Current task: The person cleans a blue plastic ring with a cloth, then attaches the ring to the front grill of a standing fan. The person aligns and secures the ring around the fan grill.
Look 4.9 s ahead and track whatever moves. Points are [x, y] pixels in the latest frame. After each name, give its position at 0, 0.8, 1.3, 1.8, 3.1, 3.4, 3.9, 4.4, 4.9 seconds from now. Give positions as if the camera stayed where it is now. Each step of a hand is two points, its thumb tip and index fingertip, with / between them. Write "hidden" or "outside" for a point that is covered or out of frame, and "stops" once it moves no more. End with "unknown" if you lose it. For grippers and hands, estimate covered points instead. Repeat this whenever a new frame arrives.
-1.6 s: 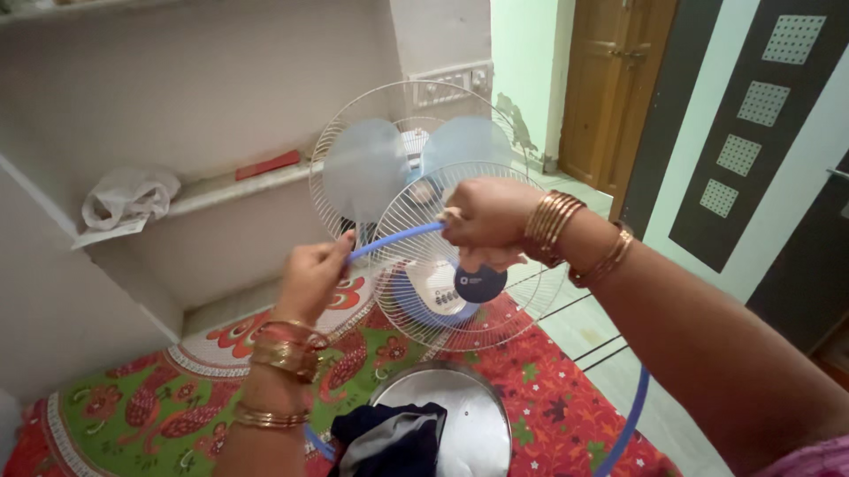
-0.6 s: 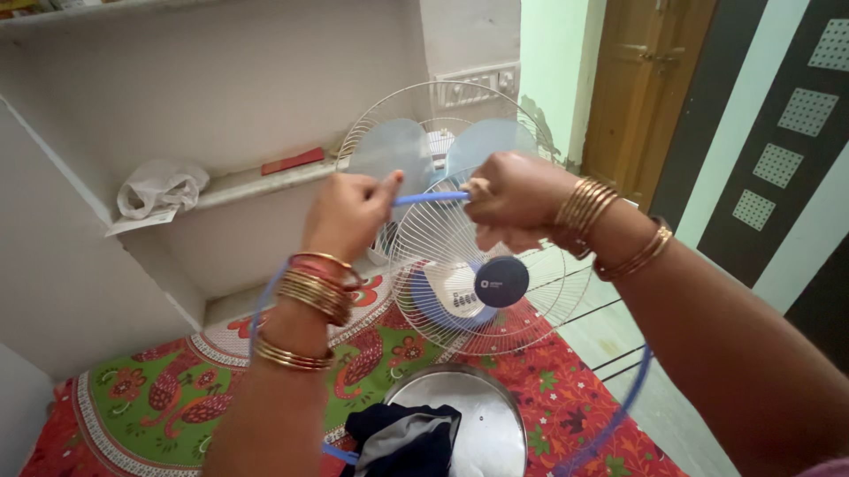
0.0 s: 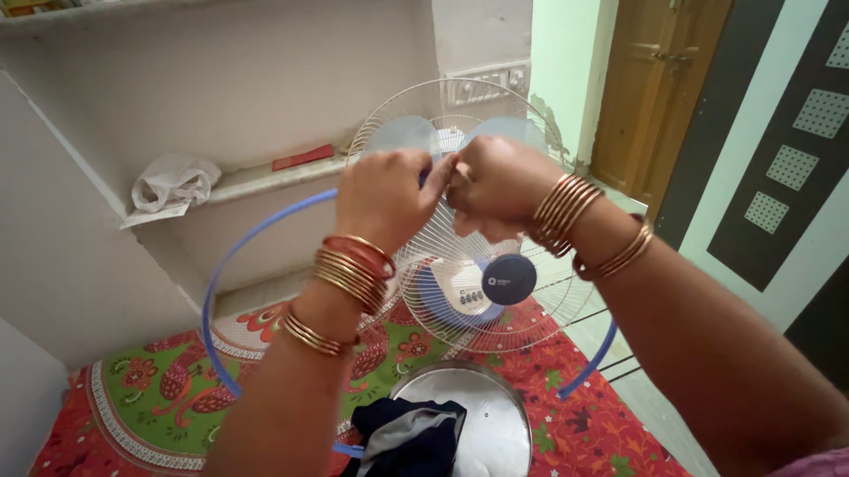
blue plastic ring: [272, 219] [217, 223] [167, 266] [126, 274] outside outside outside [89, 476] [89, 476]
beige cleaning cloth: [483, 227] [482, 247] [499, 264] [509, 274] [445, 335] [436, 356] [498, 366] [557, 417] [520, 429]
left hand: [452, 162]/[428, 185] [415, 183]/[412, 187] [340, 184]/[330, 212] [310, 198]/[302, 208] outside/[190, 476] outside outside [327, 468]/[331, 463] [436, 411]/[442, 403]
right hand: [454, 188]/[470, 209] [452, 215]/[466, 220] [467, 236]/[480, 249] [490, 241]/[493, 245] [461, 307]/[453, 316] [450, 329]/[443, 333] [520, 343]/[509, 344] [579, 397]/[560, 397] [527, 425]/[530, 412]

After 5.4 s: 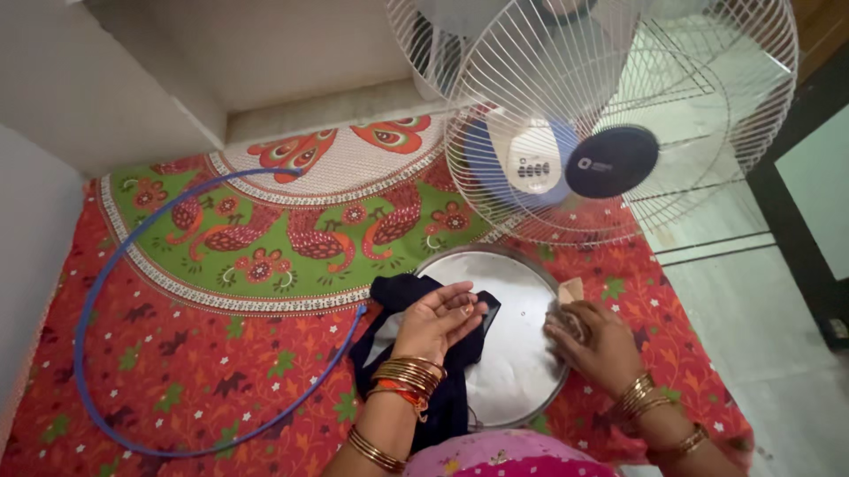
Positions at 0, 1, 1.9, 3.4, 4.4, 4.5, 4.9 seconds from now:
blue plastic ring: [88, 305] [88, 305] [88, 305] [70, 284] [81, 277] stops
beige cleaning cloth: [570, 307] [600, 340] stops
small metal screw: hidden [478, 302] [465, 322] hidden [476, 296] [478, 297] [469, 290]
left hand: [467, 307]/[470, 288] [472, 314]/[479, 309] [466, 327]/[467, 322] [430, 325]/[452, 292] [463, 328]/[477, 299] [461, 328]/[473, 294] [455, 314]/[467, 287]
right hand: [551, 332]/[565, 308] [526, 317]/[528, 313] [483, 328]/[470, 332] [462, 333]/[456, 327] [487, 331]/[489, 316] [486, 328]/[489, 315] [464, 329]/[480, 300]

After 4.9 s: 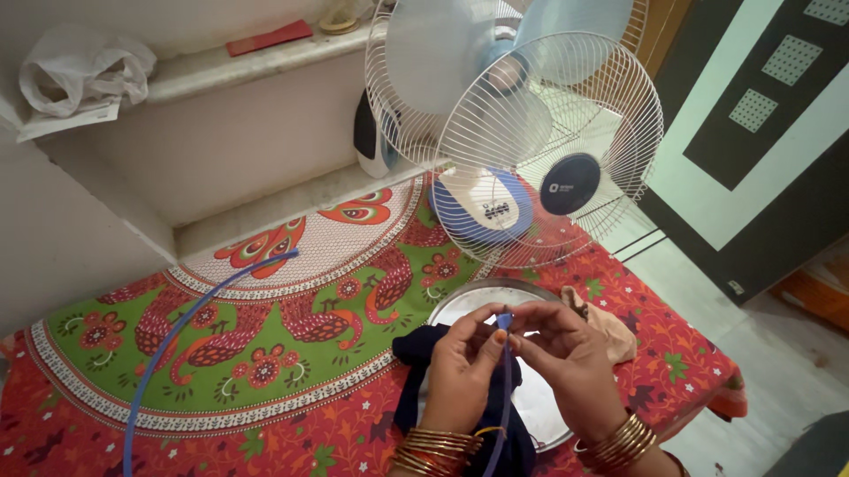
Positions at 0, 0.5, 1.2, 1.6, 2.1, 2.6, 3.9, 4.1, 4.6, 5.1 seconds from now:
blue plastic ring: [138, 397] [154, 397] [157, 404] [151, 406] [125, 431] [139, 404] [176, 247] [230, 346] [502, 284] [395, 200]
small metal screw: [507, 309] [504, 304] hidden hidden hidden hidden [478, 190] [521, 88] [598, 231] [614, 216]
left hand: [505, 332]/[502, 308] [499, 332]/[512, 320] [495, 304]/[501, 306] [483, 300]/[484, 301] [410, 251]/[411, 244] [289, 274]/[273, 238] [308, 159]/[325, 142] [308, 29]/outside [570, 191]/[593, 138] [591, 230]/[615, 182]
right hand: [515, 344]/[517, 316] [518, 331]/[520, 319] [504, 336]/[510, 322] [492, 322]/[488, 312] [472, 263]/[472, 264] [474, 266]/[474, 272] [491, 201]/[491, 206] [543, 106]/[531, 122] [641, 261]/[629, 242] [647, 246]/[628, 235]

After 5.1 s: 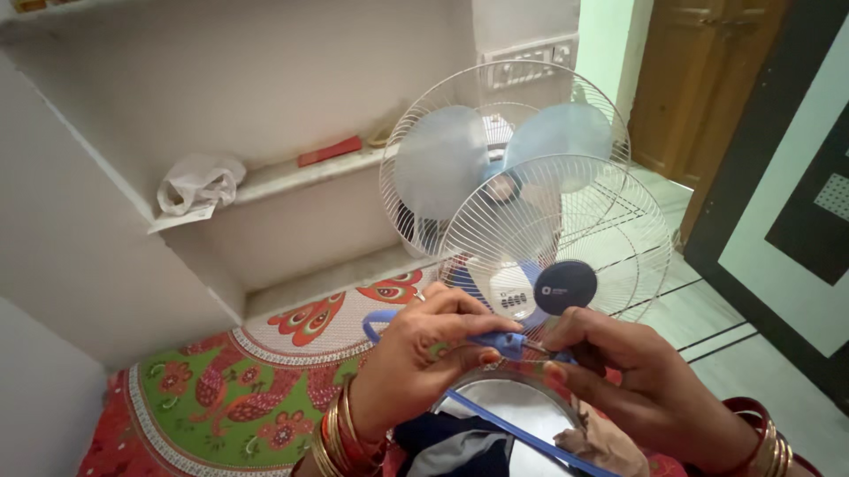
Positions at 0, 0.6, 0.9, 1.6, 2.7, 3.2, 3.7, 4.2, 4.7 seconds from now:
blue plastic ring: [378, 319] [369, 323] [372, 314] [366, 327] [389, 208] [415, 206] [393, 211] [357, 180] [381, 298]
small metal screw: [535, 348] [526, 361] [524, 371] [499, 397] [487, 363] [491, 368] [494, 373] [476, 363] hidden
left hand: [496, 364]/[513, 329] [516, 384]/[530, 353] [508, 390]/[526, 363] [485, 404]/[503, 339] [472, 342]/[493, 352] [489, 371]/[510, 358] [495, 384]/[511, 359] [477, 372]/[496, 342] [488, 409]/[502, 401]
right hand: [557, 378]/[546, 365] [546, 392]/[544, 364] [544, 398]/[546, 374] [508, 429]/[502, 399] [493, 400]/[505, 357] [496, 394]/[491, 355] [499, 395]/[519, 392] [544, 392]/[531, 384] [543, 392]/[528, 394]

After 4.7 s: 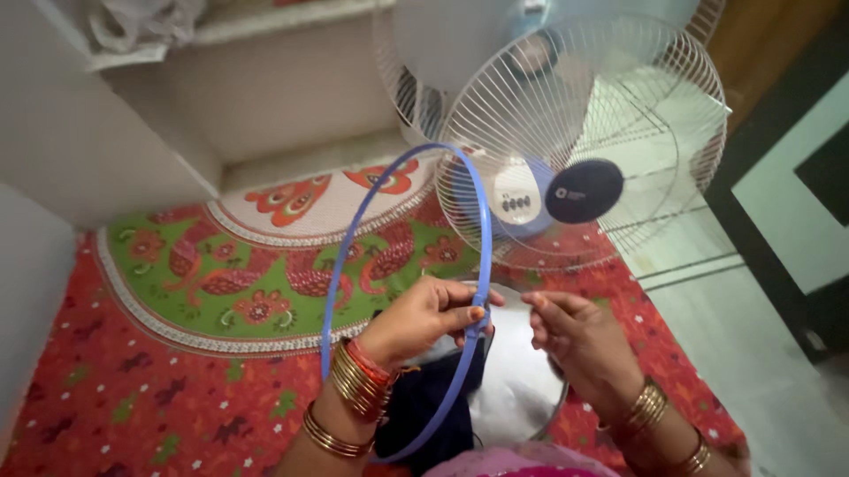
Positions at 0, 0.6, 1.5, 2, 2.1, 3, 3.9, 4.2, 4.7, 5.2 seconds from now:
blue plastic ring: [378, 180] [358, 211] [345, 232] [335, 262] [335, 266] [321, 280] [298, 298] [297, 298] [295, 290] [290, 282]
small metal screw: hidden hidden [534, 350] [546, 376] [547, 384] [523, 393] [505, 364] [507, 365] hidden hidden
left hand: [485, 312]/[500, 305] [511, 345]/[526, 337] [527, 357]/[532, 346] [536, 385]/[542, 371] [534, 399]/[541, 378] [514, 389]/[526, 386] [495, 370]/[501, 369] [496, 370]/[502, 371] [492, 361]/[498, 362] [477, 347]/[487, 345]
right hand: [543, 302]/[525, 301] [539, 331]/[528, 323] [544, 342]/[538, 345] [558, 374]/[547, 372] [556, 383]/[547, 377] [532, 397]/[530, 384] [517, 363]/[510, 358] [517, 365]/[511, 362] [524, 332]/[513, 359] [535, 350]/[526, 348]

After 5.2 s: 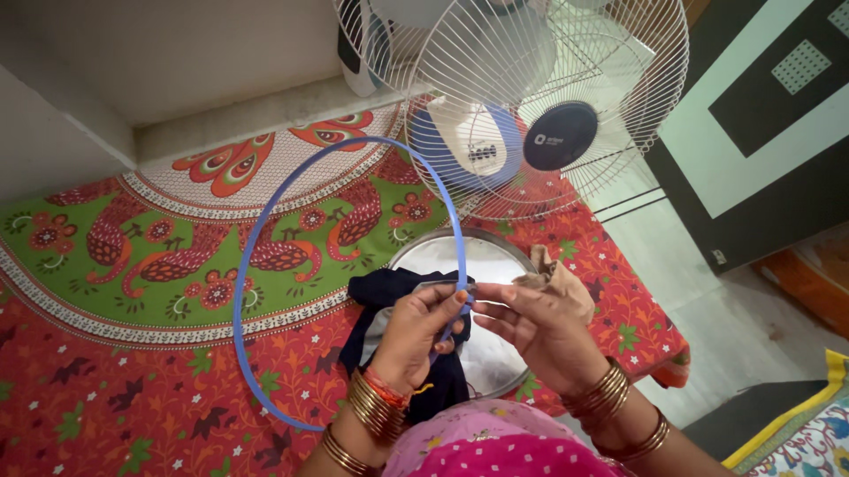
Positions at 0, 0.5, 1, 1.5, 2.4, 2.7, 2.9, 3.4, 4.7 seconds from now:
blue plastic ring: [248, 248] [247, 242] [247, 242] [245, 245] [237, 239] [239, 239] [239, 238] [231, 238] [230, 251]
left hand: [459, 296]/[467, 293] [457, 294]/[463, 293] [458, 295]/[464, 293] [454, 294]/[461, 294] [446, 289]/[456, 288] [448, 289]/[457, 287] [450, 291]/[458, 290] [450, 290]/[457, 286] [434, 300]/[429, 273]
right hand: [518, 291]/[509, 290] [517, 290]/[501, 292] [509, 304]/[482, 294] [504, 297]/[489, 300] [491, 293]/[469, 287] [487, 291]/[472, 285] [480, 291]/[470, 285] [466, 284]/[462, 286] [449, 285]/[440, 267]

